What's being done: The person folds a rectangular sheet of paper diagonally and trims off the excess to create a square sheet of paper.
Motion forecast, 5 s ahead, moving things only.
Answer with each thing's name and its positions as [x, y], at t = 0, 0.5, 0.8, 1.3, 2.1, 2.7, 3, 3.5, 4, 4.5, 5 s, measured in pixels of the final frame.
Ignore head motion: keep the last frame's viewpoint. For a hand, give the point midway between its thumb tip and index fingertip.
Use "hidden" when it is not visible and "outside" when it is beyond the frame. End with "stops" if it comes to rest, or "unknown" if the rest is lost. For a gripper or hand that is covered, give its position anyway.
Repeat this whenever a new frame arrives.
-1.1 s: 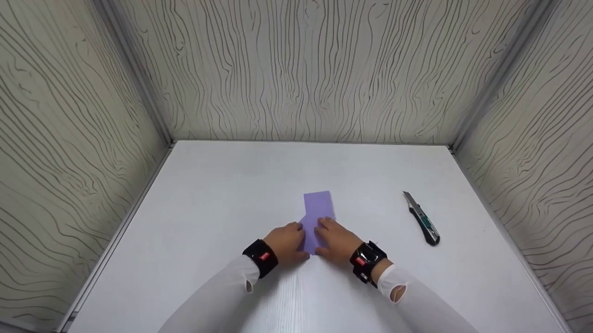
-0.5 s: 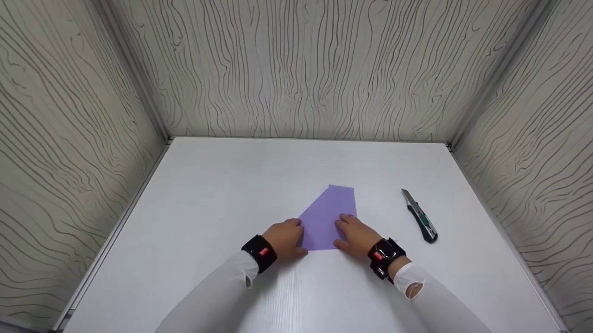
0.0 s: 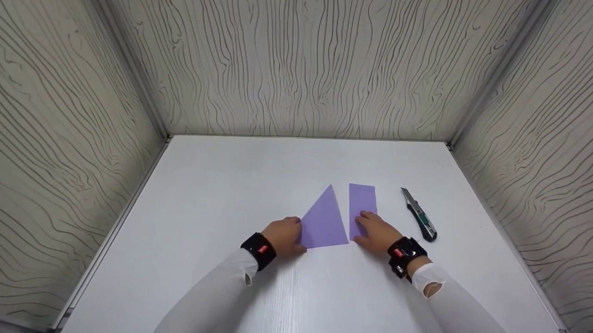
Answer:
purple square paper sheet with diagonal fold: [323, 224] [323, 224] [324, 223] [323, 219] [314, 203] [324, 195] [321, 202] [316, 217] stops
left hand: [309, 247] [315, 242] [315, 243] [315, 241] [306, 217] [303, 209] [294, 211] [289, 218] [290, 217] [308, 224] [317, 232]
right hand: [363, 235] [366, 227] [351, 225] [343, 225] [338, 210] [360, 208] [361, 220] [354, 240] [354, 243] [346, 232] [331, 236]

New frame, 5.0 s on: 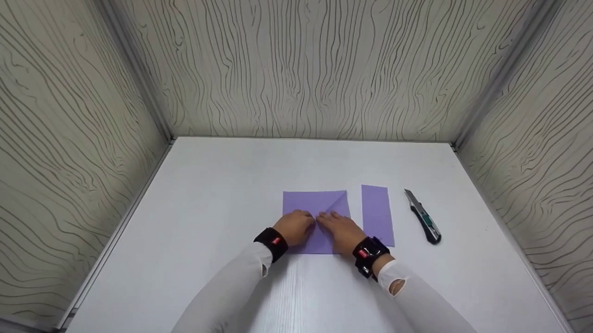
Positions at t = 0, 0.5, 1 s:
left hand: [319, 234] [315, 238] [301, 251]
right hand: [333, 238] [329, 230] [340, 215]

